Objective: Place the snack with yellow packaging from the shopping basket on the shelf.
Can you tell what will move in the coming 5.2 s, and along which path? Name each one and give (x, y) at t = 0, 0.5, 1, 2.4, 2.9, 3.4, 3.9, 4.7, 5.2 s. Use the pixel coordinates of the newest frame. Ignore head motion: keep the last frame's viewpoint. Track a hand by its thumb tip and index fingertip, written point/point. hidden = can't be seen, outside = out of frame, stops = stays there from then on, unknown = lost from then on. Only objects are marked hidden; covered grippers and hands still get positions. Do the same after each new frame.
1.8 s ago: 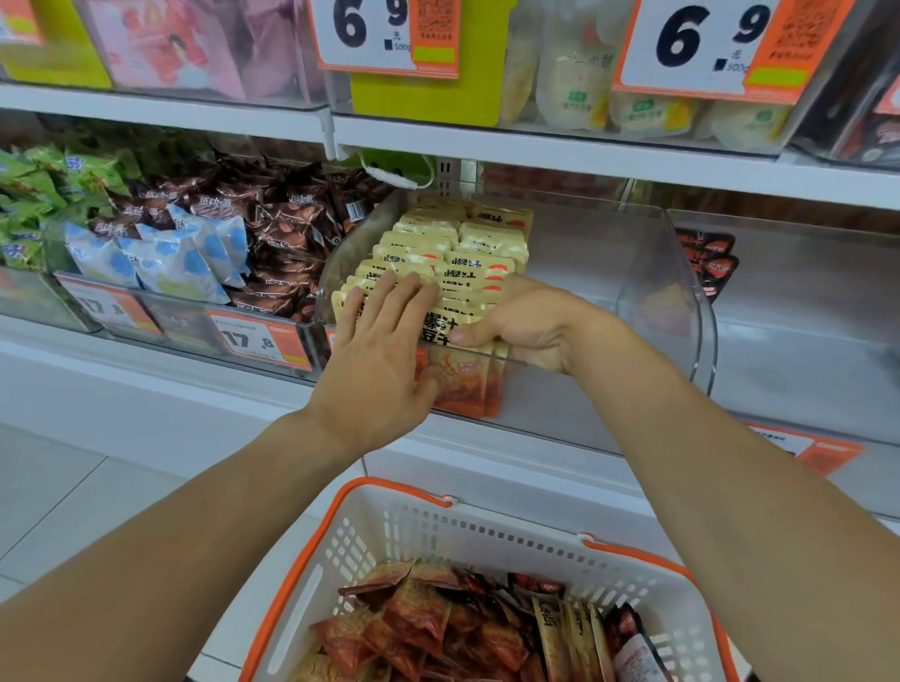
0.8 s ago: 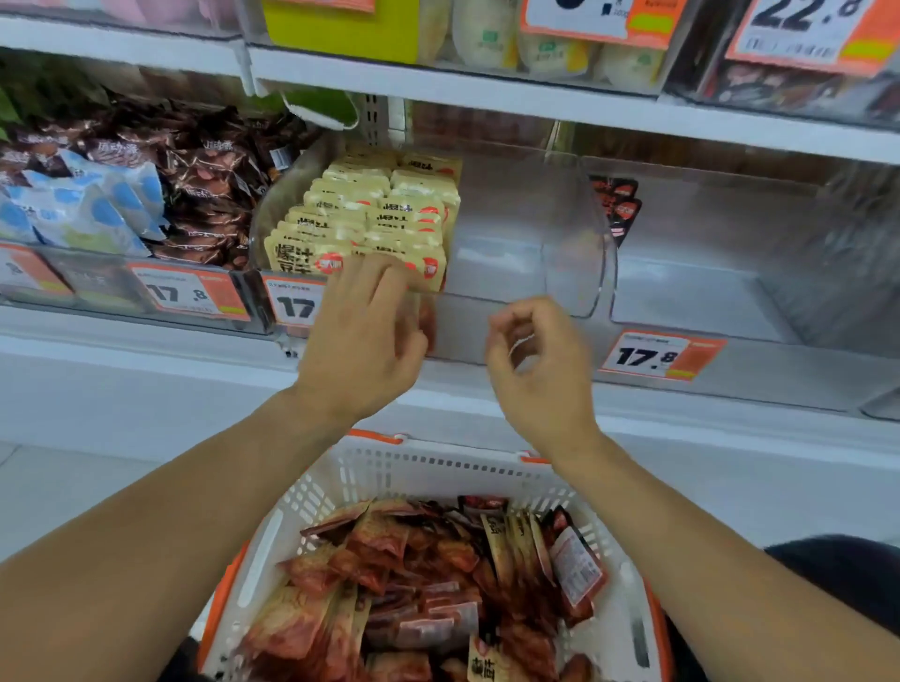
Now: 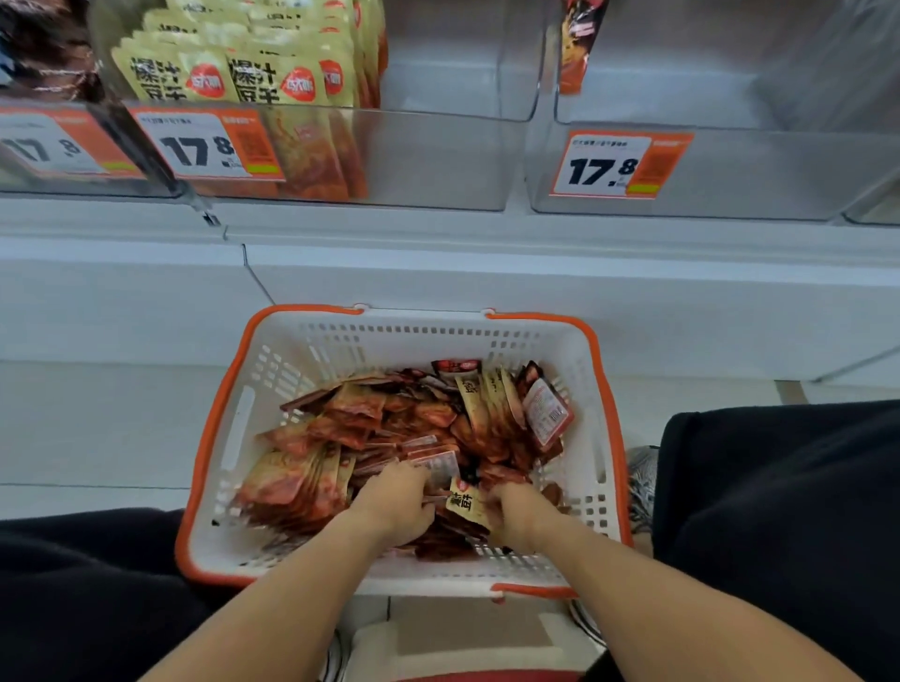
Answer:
yellow snack packet: (475, 506) (440, 445) (394, 249) (424, 6) (415, 1) stops
yellow snack packet: hidden hidden hidden hidden hidden hidden hidden (396, 532) (360, 375)
left hand: (429, 501)/(427, 491) (460, 412)/(423, 444) (401, 259)/(396, 268) (375, 46)/(372, 11) (372, 22)/outside (377, 332)/(383, 322) (415, 496)/(412, 489) (416, 551)/(382, 481) (358, 375)/(362, 350)
right hand: (491, 527)/(490, 523) (452, 453)/(450, 464) (422, 245)/(441, 186) (433, 19)/outside (455, 18)/(442, 9) (434, 336)/(426, 325) (436, 525)/(448, 510) (409, 508)/(426, 503) (372, 391)/(384, 374)

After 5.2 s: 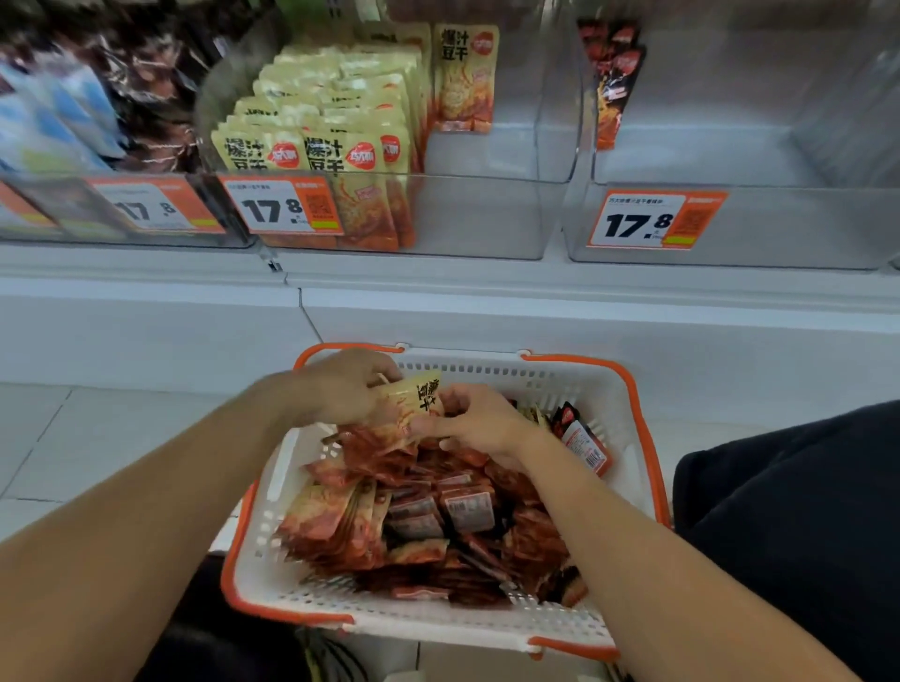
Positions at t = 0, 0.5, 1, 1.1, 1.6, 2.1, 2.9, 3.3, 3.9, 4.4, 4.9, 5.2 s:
yellow snack packet: (401, 412) (468, 72) (467, 97) (463, 88) stops
yellow snack packet: hidden hidden hidden hidden hidden hidden (348, 510) (347, 521) (362, 440) (427, 150) (436, 83) (474, 98)
left hand: (401, 412)/(405, 388) (400, 144)/(382, 102) (380, 179)/(353, 129) (379, 179)/(354, 128) (380, 178)/(357, 127) (380, 174)/(356, 126) (337, 469)/(340, 459) (350, 541)/(339, 525) (340, 463)/(307, 456) (413, 178)/(413, 142) (386, 150)/(360, 124) (383, 149)/(370, 134)
right hand: (413, 428)/(423, 411) (479, 127)/(507, 82) (483, 91)/(497, 75) (481, 81)/(499, 70) (488, 81)/(495, 74) (488, 78)/(505, 77) (389, 475)/(387, 467) (356, 514)/(379, 517) (381, 459)/(377, 446) (429, 165)/(417, 37) (447, 93)/(439, 0) (487, 104)/(484, 23)

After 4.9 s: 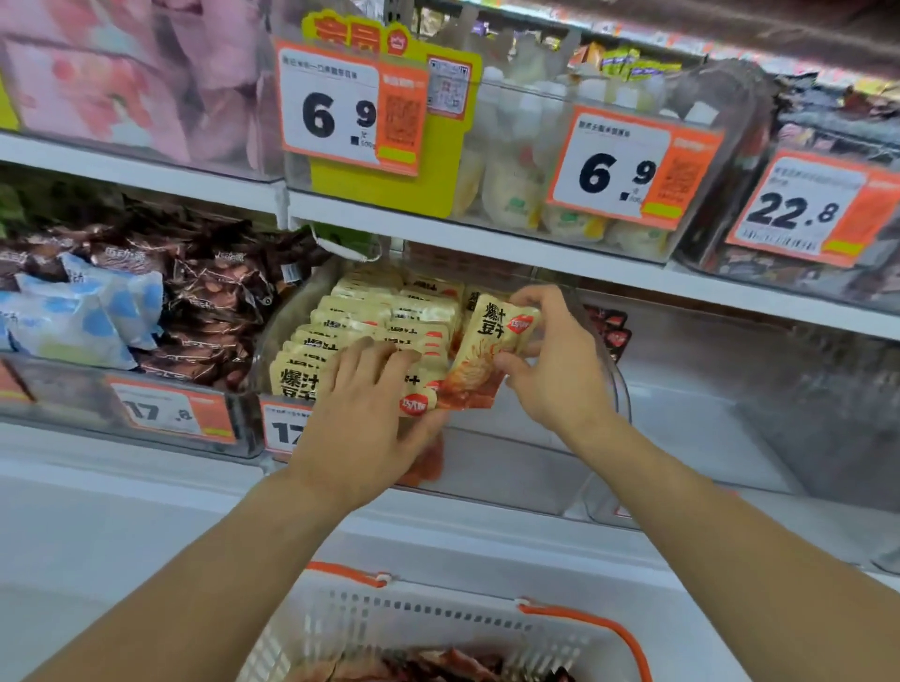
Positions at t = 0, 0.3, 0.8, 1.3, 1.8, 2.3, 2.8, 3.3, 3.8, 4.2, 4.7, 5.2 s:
yellow snack packet: (487, 352) (519, 369) (490, 337) (483, 333) (480, 323) stops
yellow snack packet: hidden hidden hidden hidden hidden outside outside outside (350, 635) (476, 429) (514, 357) (477, 348)
left hand: (442, 409)/(411, 371) (438, 406)/(417, 378) (437, 407)/(426, 381) (434, 405)/(425, 380) (410, 406)/(415, 374) outside/(228, 640) outside outside (330, 633)/(338, 604) (407, 448)/(397, 425) (402, 439)/(394, 381) (401, 434)/(394, 378)
right hand: (495, 361)/(508, 306) (530, 377)/(544, 330) (510, 342)/(508, 294) (504, 325)/(512, 298) (458, 371)/(481, 343) (403, 671)/(400, 643) outside outside (387, 622)/(401, 540) (516, 410)/(521, 388) (527, 344)/(524, 324) (482, 342)/(495, 316)

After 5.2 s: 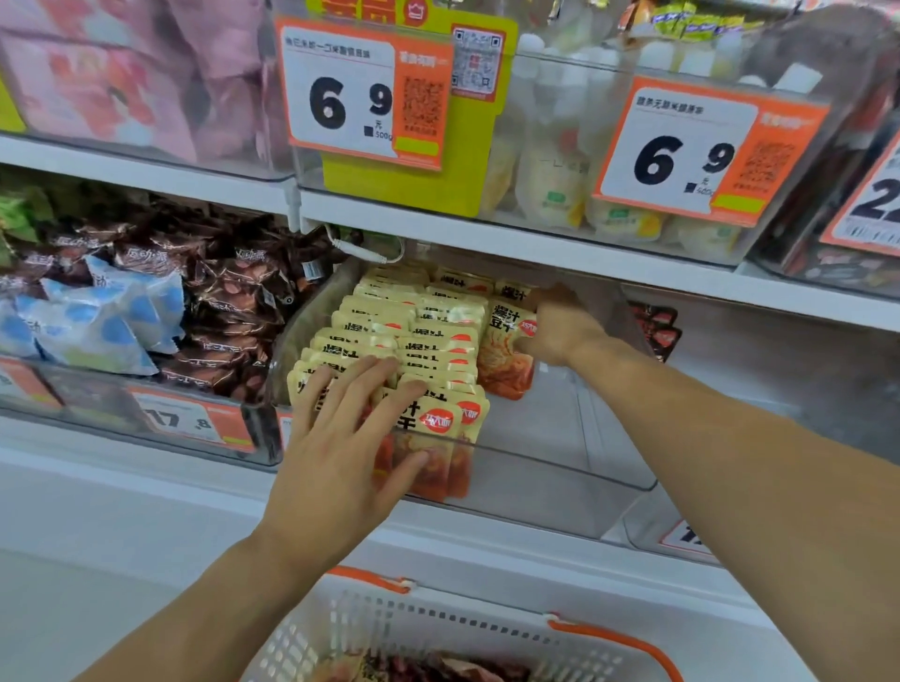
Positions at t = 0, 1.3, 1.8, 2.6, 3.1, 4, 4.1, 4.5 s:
yellow snack packet: hidden hidden hidden outside outside (541, 348) (523, 354) (509, 348)
left hand: (424, 450)/(417, 389) (440, 445)/(421, 397) (390, 502)/(392, 490) outside outside (455, 451)/(449, 380) (456, 443)/(448, 377) (449, 437)/(449, 381)
right hand: (514, 343)/(528, 313) (512, 347)/(532, 293) (468, 502)/(476, 478) outside outside (562, 353)/(570, 322) (541, 355)/(544, 324) (538, 358)/(535, 307)

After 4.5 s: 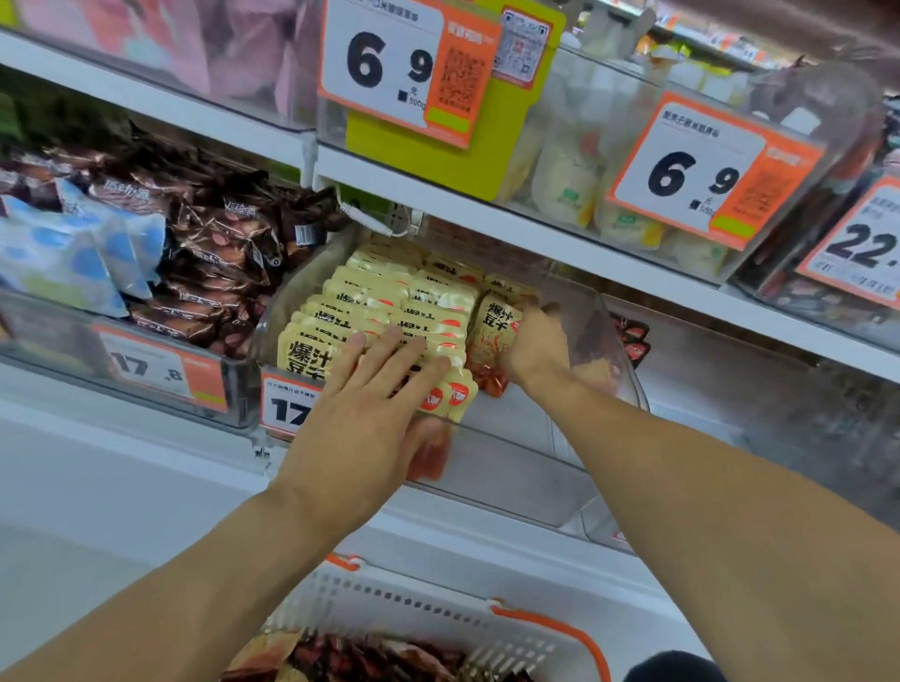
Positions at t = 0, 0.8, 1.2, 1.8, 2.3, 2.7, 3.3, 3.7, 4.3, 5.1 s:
yellow snack packet: (491, 342) (495, 337) (496, 343) (502, 362) (502, 362) (502, 362) (502, 362) (502, 362) hidden hidden
yellow snack packet: hidden hidden hidden hidden outside outside (439, 498) (531, 356) (493, 366) (492, 348)
left hand: (432, 417)/(437, 362) (432, 413)/(438, 367) (434, 415)/(441, 365) outside/(259, 661) outside outside (417, 509)/(412, 482) (421, 422)/(407, 360) (414, 432)/(424, 375) (419, 424)/(424, 372)
right hand: (518, 355)/(521, 306) (507, 345)/(524, 296) (507, 342)/(538, 289) (335, 677)/(344, 625) outside outside (459, 504)/(482, 478) (552, 358)/(566, 323) (486, 373)/(526, 326) (498, 362)/(525, 300)

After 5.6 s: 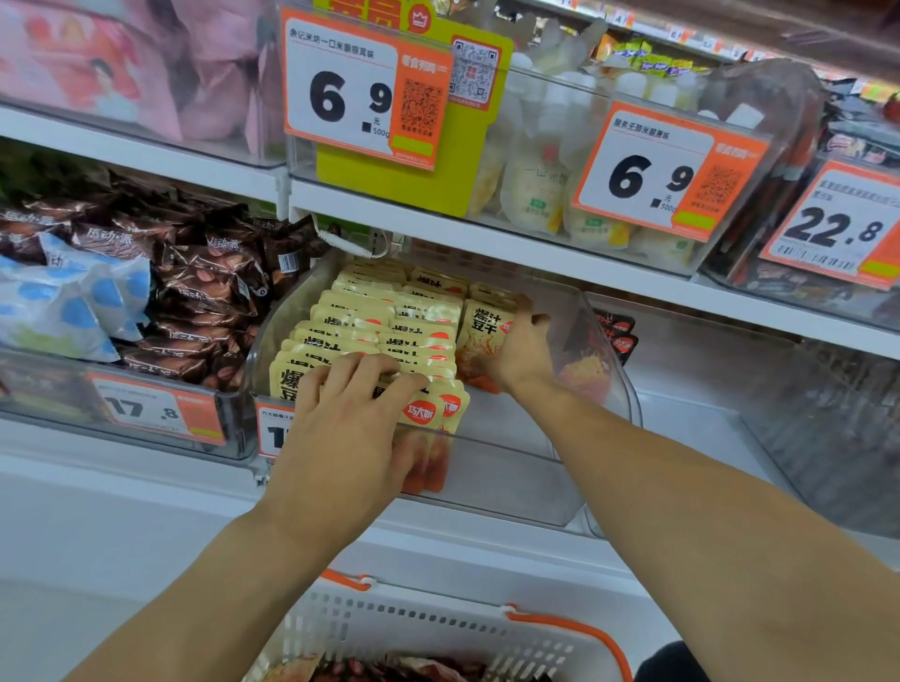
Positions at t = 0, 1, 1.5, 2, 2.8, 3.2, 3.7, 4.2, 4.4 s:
yellow snack packet: hidden hidden hidden outside outside (479, 491) (518, 353) (488, 359) (489, 351)
left hand: (414, 437)/(415, 390) (402, 437)/(418, 388) (301, 651)/(307, 590) outside outside (456, 501)/(457, 458) (423, 444)/(419, 384) (435, 451)/(457, 389) (453, 474)/(457, 423)
right hand: (484, 360)/(514, 300) (504, 348)/(529, 282) (363, 617)/(355, 595) outside outside (496, 496)/(515, 470) (538, 353)/(552, 328) (519, 350)/(525, 321) (520, 348)/(525, 314)

